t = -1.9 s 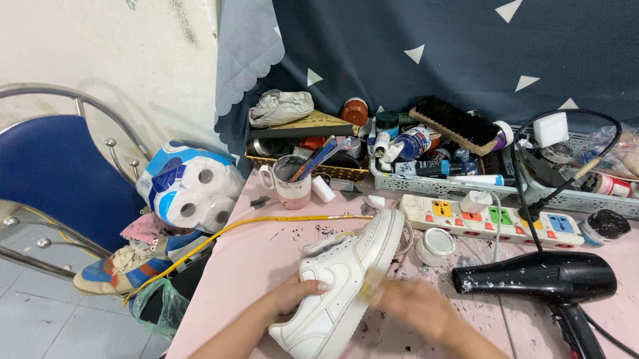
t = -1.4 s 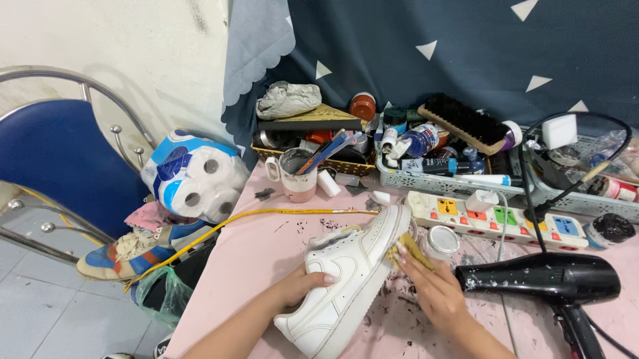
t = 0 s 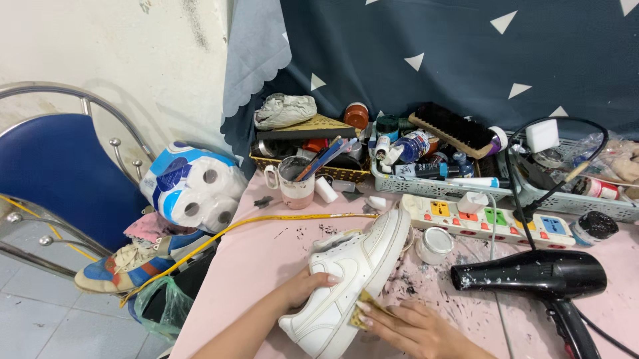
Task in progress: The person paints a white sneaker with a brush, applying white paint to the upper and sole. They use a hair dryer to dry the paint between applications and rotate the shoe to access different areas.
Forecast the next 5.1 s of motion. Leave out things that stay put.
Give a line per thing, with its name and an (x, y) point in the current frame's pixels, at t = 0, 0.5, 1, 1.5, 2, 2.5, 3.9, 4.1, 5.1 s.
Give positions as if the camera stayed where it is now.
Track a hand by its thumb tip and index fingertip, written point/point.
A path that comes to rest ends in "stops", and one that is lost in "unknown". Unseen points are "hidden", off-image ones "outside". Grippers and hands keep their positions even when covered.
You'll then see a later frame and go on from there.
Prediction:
white sneaker: (349, 284) (346, 285) (340, 287) (352, 293) (357, 291) (344, 292) stops
folded yellow and black sandpaper piece: (367, 310) (402, 238) (411, 252) (422, 233) (428, 234) (416, 246) (413, 240) (375, 286) (418, 249)
left hand: (334, 281)/(344, 268) (331, 285)/(345, 275) (318, 295)/(331, 283) (314, 316)/(322, 291) (314, 313)/(329, 288) (312, 307)/(330, 292) (315, 302)/(333, 285) (316, 296)/(331, 281) (297, 301)/(319, 299)
right hand: (377, 306)/(378, 300) (410, 259)/(399, 245) (418, 274)/(410, 260) (433, 251)/(428, 234) (440, 246)/(435, 230) (427, 275)/(413, 260) (419, 267)/(410, 252) (397, 304)/(385, 290) (417, 256)/(407, 246)

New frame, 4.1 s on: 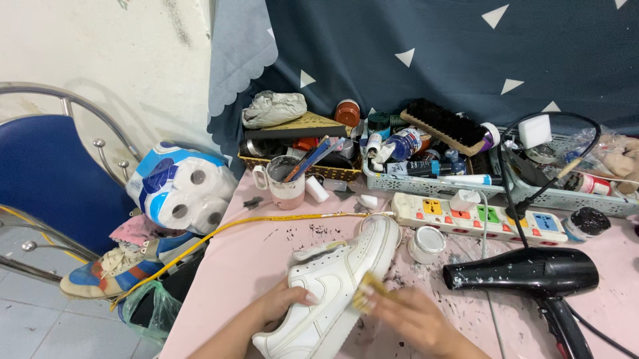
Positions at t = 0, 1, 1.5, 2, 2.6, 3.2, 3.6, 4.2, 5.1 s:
white sneaker: (332, 290) (334, 292) (325, 290) (325, 284) (324, 283) (370, 260) (370, 282) (343, 304) (326, 307)
folded yellow and black sandpaper piece: (368, 290) (413, 248) (403, 257) (408, 239) (386, 263) (472, 229) (422, 255) (371, 270) (423, 272)
left hand: (308, 299)/(324, 282) (288, 304)/(312, 300) (287, 299)/(311, 295) (281, 292)/(304, 290) (294, 288)/(317, 292) (331, 234)/(378, 215) (337, 277)/(373, 252) (293, 295)/(329, 270) (380, 316)/(361, 290)
right hand: (391, 308)/(379, 294) (411, 256)/(402, 246) (404, 262)/(396, 249) (419, 253)/(410, 244) (403, 272)/(393, 268) (484, 256)/(480, 235) (436, 292)/(436, 269) (389, 305)/(386, 277) (437, 310)/(437, 285)

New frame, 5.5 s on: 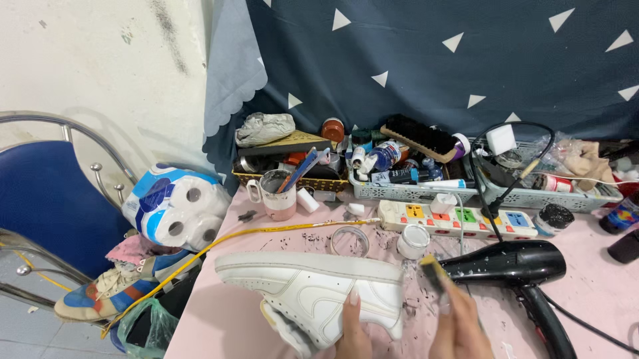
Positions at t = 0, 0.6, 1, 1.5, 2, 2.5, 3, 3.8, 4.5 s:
white sneaker: (315, 293) (313, 282) (316, 278) (310, 276) (320, 273) (338, 272) stops
folded yellow and black sandpaper piece: (432, 272) (395, 268) (425, 267) (406, 254) (429, 253) (429, 230) (406, 239) (377, 258) (356, 299)
left hand: (347, 293)/(324, 276) (338, 289)/(342, 275) (319, 272)/(342, 250) (303, 270)/(323, 246) (314, 276)/(333, 254) (326, 284)/(336, 277) (328, 265)/(330, 249) stops
right hand: (440, 298)/(443, 279) (409, 297)/(403, 283) (433, 291)/(428, 279) (417, 283)/(416, 273) (441, 281)/(441, 263) (448, 253)/(442, 232) (425, 253)/(414, 239) (376, 279)/(373, 262) (378, 302)/(360, 290)

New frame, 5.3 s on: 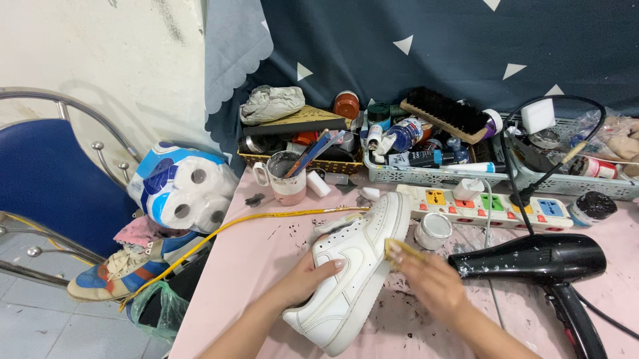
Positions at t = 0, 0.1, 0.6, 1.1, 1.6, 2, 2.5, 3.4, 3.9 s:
white sneaker: (351, 272) (351, 272) (349, 274) (348, 275) (367, 280) (356, 283) (366, 280) (385, 265) (385, 261)
folded yellow and black sandpaper piece: (399, 250) (364, 315) (389, 255) (402, 214) (426, 202) (410, 263) (430, 216) (441, 279) (459, 306)
left hand: (341, 264)/(342, 243) (342, 265)/(344, 242) (341, 265)/(344, 245) (339, 269)/(344, 254) (347, 300)/(349, 261) (344, 292)/(343, 250) (355, 275)/(352, 240) (377, 240)/(376, 219) (374, 234)/(376, 218)
right hand: (388, 275)/(378, 256) (381, 313)/(369, 292) (402, 267)/(388, 256) (414, 232)/(409, 222) (438, 217)/(435, 201) (417, 292)/(412, 274) (429, 240)/(421, 218) (442, 305)/(433, 288) (460, 336)/(458, 324)

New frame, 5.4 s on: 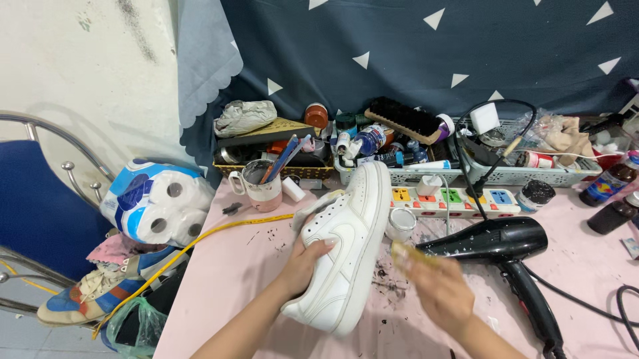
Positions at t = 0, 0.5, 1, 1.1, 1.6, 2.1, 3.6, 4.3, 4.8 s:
white sneaker: (341, 249) (339, 267) (336, 268) (333, 271) (333, 266) (331, 270) (336, 304) (354, 295) (342, 309)
folded yellow and black sandpaper piece: (409, 255) (379, 265) (402, 225) (384, 261) (411, 208) (418, 221) (374, 245) (302, 270) (344, 265)
left hand: (329, 245)/(326, 213) (324, 264)/(326, 230) (320, 276)/(327, 240) (320, 284)/(326, 250) (317, 312)/(316, 284) (329, 330)/(340, 317) (299, 315)/(274, 281) (303, 320)/(264, 281) (303, 317)/(268, 284)
right hand: (413, 281)/(407, 270) (388, 275)/(380, 261) (404, 246)/(400, 234) (394, 265)/(373, 255) (415, 225)/(412, 209) (423, 232)/(419, 224) (377, 267)/(363, 249) (304, 298)/(296, 282) (360, 286)/(341, 274)

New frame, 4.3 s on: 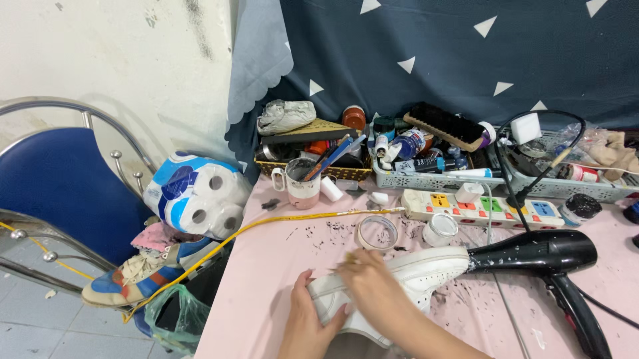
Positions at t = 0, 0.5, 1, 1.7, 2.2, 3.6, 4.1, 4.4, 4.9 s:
white sneaker: (394, 289) (383, 303) (392, 297) (396, 302) (393, 303) (390, 295) (385, 295) (379, 299) (378, 281)
folded yellow and black sandpaper piece: (349, 260) (390, 259) (347, 275) (480, 250) (471, 258) (488, 258) (486, 251) (435, 247) (474, 254)
left hand: (346, 310)/(307, 270) (347, 306)/(311, 273) (351, 307)/(320, 278) (356, 308)/(327, 278) (354, 309)/(325, 277) (347, 301)/(320, 272) (327, 320)/(319, 317) (353, 309)/(364, 296) (335, 222)/(363, 217)
right hand: (351, 287)/(343, 271) (407, 280)/(387, 267) (364, 298)/(344, 285) (498, 270)/(479, 259) (481, 282)/(467, 262) (492, 277)/(491, 261) (492, 268)/(494, 254) (449, 260)/(445, 242) (488, 262)/(485, 245)

